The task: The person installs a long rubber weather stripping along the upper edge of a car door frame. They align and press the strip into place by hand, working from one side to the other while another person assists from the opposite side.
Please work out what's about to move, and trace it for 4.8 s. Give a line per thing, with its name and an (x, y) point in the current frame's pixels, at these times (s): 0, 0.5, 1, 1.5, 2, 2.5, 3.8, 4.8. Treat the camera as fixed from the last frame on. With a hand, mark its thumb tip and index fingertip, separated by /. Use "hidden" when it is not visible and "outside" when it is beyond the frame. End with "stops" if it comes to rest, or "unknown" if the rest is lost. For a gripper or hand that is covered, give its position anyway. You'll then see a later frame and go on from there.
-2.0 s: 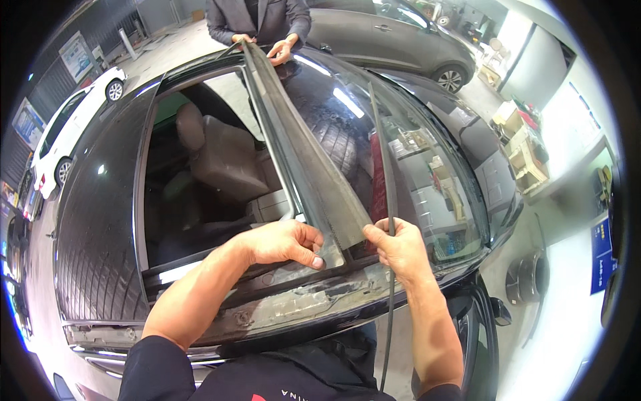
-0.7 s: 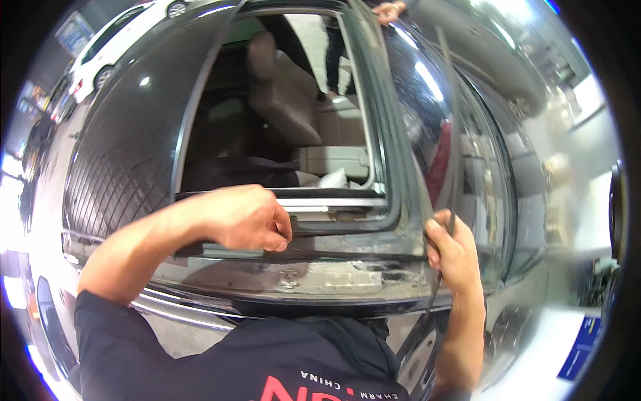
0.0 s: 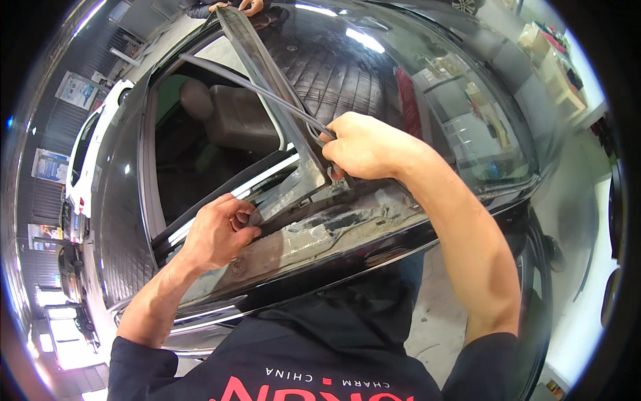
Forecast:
long black rubber strip: (306, 118) (344, 116) (332, 93) (327, 116) (317, 133) (309, 131) (363, 130) (375, 123)
mesh sunroof wind deflector: (275, 90) (260, 91) (238, 98) (241, 102) (245, 100) (281, 104) (281, 78) (267, 68)
left hand: (254, 233)/(250, 215) (235, 262)/(234, 246) (240, 265)/(234, 252) (238, 265)/(234, 247) (247, 242)/(248, 230) (240, 233)/(245, 223) (247, 148)/(264, 159) (299, 130)/(297, 150)
right hand: (331, 154)/(333, 160) (321, 159)/(344, 176) (370, 194)/(381, 171) (363, 193)/(374, 172) (351, 186)/(371, 172) (336, 176)/(360, 170) (343, 146)/(348, 164) (355, 144)/(361, 158)

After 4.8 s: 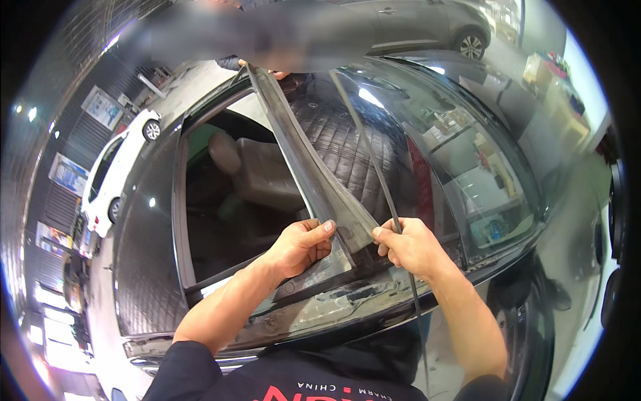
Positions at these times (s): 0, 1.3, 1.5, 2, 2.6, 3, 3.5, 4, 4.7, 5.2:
long black rubber strip: (393, 213) (413, 209) (481, 218) (453, 216) (403, 299) (431, 353) (451, 351) (377, 200) (378, 199) (348, 193)
mesh sunroof wind deflector: (306, 160) (312, 160) (297, 179) (302, 187) (304, 185) (298, 187) (287, 155) (286, 136) (297, 160) (292, 154)
left hand: (331, 217)/(327, 232) (329, 237)/(330, 233) (306, 246)/(308, 246) (301, 221)/(319, 241) (344, 241)/(357, 251) (343, 226)/(362, 248) (327, 207)/(316, 207) (345, 207)/(321, 204) (302, 181)/(308, 178) (296, 166)/(287, 165)
right hand: (375, 231)/(380, 242) (409, 232)/(394, 234) (466, 240)/(448, 244) (461, 240)/(442, 257) (450, 358)/(441, 362) (444, 378)/(438, 388) (455, 389)/outside (372, 199)/(369, 208) (374, 187)/(365, 199) (337, 169)/(332, 180)

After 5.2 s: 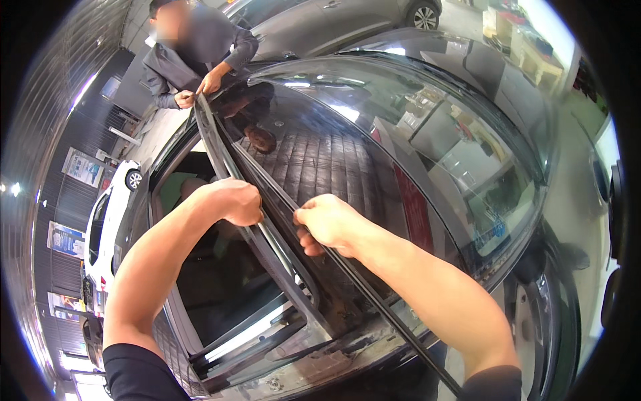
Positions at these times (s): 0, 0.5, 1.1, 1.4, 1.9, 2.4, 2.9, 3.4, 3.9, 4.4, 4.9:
long black rubber strip: (316, 236) (284, 205) (290, 217) (278, 224) (263, 218) (264, 216) (285, 243) (274, 235) (287, 247) (280, 233) (281, 228)
mesh sunroof wind deflector: (245, 206) (233, 175) (246, 194) (256, 209) (254, 213) (253, 209) (256, 212) (258, 210) (264, 236) (260, 238) (256, 234)
left hand: (254, 215)/(246, 214) (250, 179)/(255, 169) (240, 162)/(242, 155) (199, 168)/(192, 161) (272, 229)/(269, 223) (260, 212)/(256, 209) (227, 194)/(245, 187) (250, 207)/(262, 210) (285, 278)/(285, 274) (354, 362)/(348, 333) (363, 332)/(350, 325)
right hand: (296, 213)/(295, 225) (274, 193)/(278, 204) (435, 356)/(434, 346) (391, 342)/(397, 330) (354, 321)/(360, 321) (347, 326)/(353, 321) (394, 390)/(403, 385) (344, 325)/(356, 328) (367, 339)/(374, 337) (363, 330)/(372, 325) (371, 345)/(374, 337)

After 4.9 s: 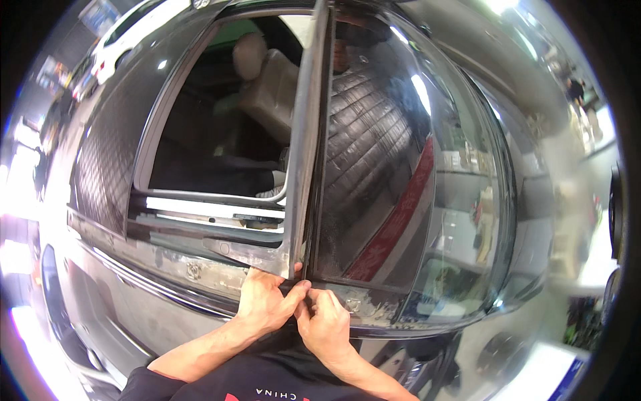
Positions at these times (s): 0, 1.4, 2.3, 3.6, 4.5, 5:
long black rubber strip: (319, 150) (324, 120) (314, 116) (324, 100) (322, 95) (332, 110)
mesh sunroof wind deflector: (303, 140) (304, 133) (299, 133) (311, 78) (315, 76) (313, 101)
left hand: (305, 286)/(297, 271) (315, 260)/(303, 244) (310, 261)/(301, 243) (305, 273)/(298, 261) (302, 269)/(297, 257) (301, 265)/(298, 254)
right hand: (299, 300)/(308, 296) (312, 230)/(306, 226) (310, 226)/(308, 221) (312, 240)/(307, 233) (312, 241)/(309, 231) (326, 211)/(321, 207)

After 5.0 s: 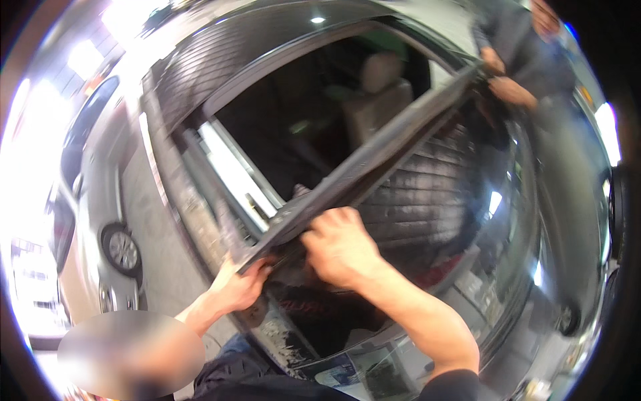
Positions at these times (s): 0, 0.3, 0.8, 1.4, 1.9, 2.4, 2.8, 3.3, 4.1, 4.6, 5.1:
long black rubber strip: (386, 175) (379, 165) (369, 164) (380, 170) (394, 160) (362, 191) (358, 175) stops
mesh sunroof wind deflector: (371, 158) (362, 163) (355, 162) (360, 161) (377, 142) (341, 182) (347, 171) stops
left hand: (263, 270)/(269, 260) (266, 273)/(272, 258) (265, 273)/(272, 257) (263, 278)/(270, 265) (256, 286)/(265, 270) (256, 291)/(263, 278) (263, 281)/(270, 260) (263, 280)/(268, 262) (261, 280)/(268, 260) (261, 280)/(267, 258) (257, 282)/(266, 261)
right hand: (311, 251)/(311, 244) (322, 248)/(309, 240) (297, 268)/(290, 254) (283, 270)/(290, 261) (279, 274)/(283, 264) (281, 267)/(286, 257) (275, 261)/(273, 251) (281, 259)/(288, 251) (285, 261)/(290, 251) (287, 259)/(290, 249) (290, 257)/(291, 250)

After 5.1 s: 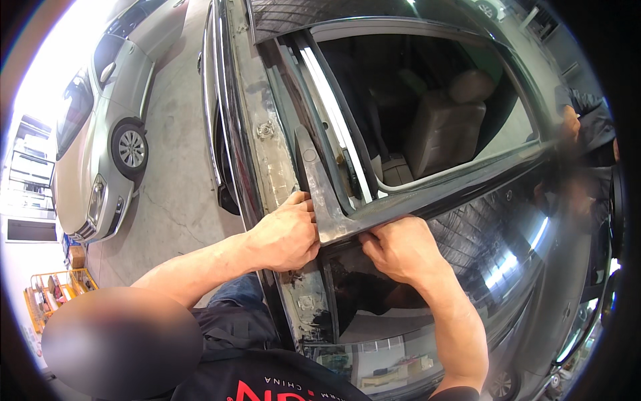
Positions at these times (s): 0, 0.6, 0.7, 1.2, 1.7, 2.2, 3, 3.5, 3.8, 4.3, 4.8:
long black rubber strip: (471, 192) (473, 191) (471, 192) (471, 191) (470, 194) (471, 193) (467, 190) (471, 172) (467, 167) (458, 175) (453, 182)
mesh sunroof wind deflector: (457, 184) (457, 184) (457, 184) (457, 184) (457, 184) (457, 184) (474, 167) (491, 154) stops
left hand: (313, 247)/(333, 228) (315, 252)/(329, 230) (316, 253)/(330, 231) (316, 248)/(334, 226) (319, 254)/(324, 234) (327, 256)/(322, 235) (306, 242)/(310, 228) (301, 223)/(306, 222) (286, 220)/(290, 232) (243, 261)/(248, 260) (228, 302)/(225, 297)
right hand: (368, 238)/(369, 230) (369, 246)/(375, 243) (367, 245)/(375, 243) (382, 258)/(376, 229) (383, 257)/(379, 232) (371, 248)/(376, 238) (354, 240)/(359, 232) (320, 237)/(323, 229) (287, 235)/(290, 227) (361, 238)/(355, 229) (362, 240)/(349, 222)

